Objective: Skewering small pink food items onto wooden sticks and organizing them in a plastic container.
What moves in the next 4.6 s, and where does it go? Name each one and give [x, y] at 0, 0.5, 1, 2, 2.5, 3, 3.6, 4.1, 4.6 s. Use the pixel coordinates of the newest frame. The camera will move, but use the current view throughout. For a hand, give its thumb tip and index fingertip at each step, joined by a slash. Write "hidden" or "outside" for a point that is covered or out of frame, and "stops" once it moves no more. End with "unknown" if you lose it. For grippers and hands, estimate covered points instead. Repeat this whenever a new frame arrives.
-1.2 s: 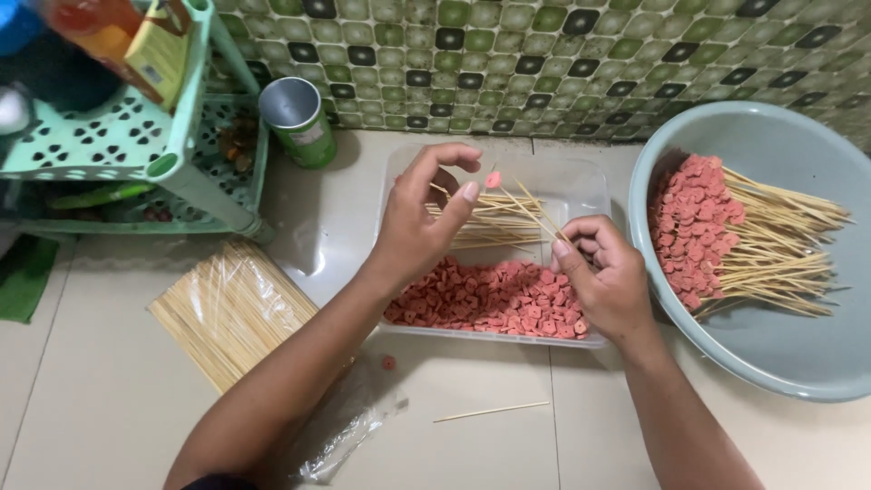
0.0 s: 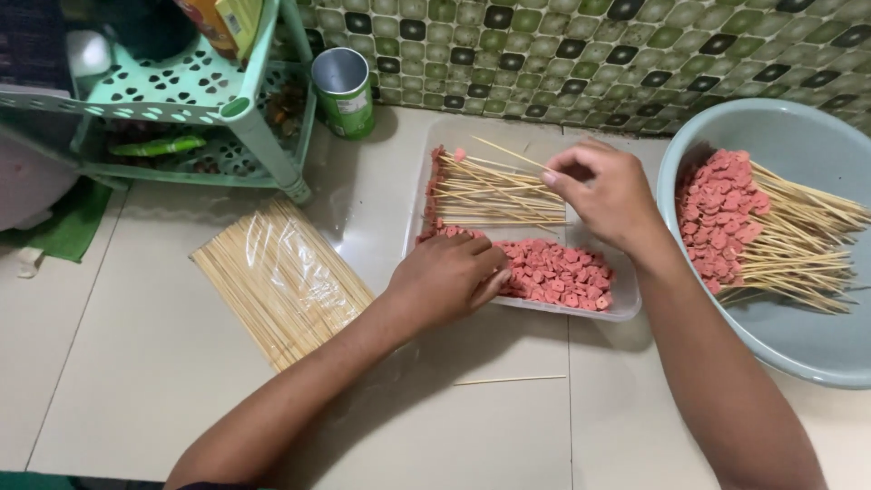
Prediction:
bare wooden skewer: [514, 154] hidden hidden hidden [502, 144] [540, 209] [563, 204] [559, 206] [566, 202]
left hand: [506, 276]/[499, 270] [503, 278]/[495, 270] [503, 276]/[499, 268] [501, 276]/[491, 271] [499, 276]/[494, 267] [495, 271]/[506, 266] [498, 269]/[508, 264] [491, 265]/[502, 267] [515, 265]/[520, 266]
right hand: [544, 179]/[546, 171] [513, 172]/[517, 164] [504, 188]/[507, 183] [504, 202]/[502, 181] [531, 172]/[519, 167] [576, 234]/[554, 225] [588, 230]/[573, 225] stops

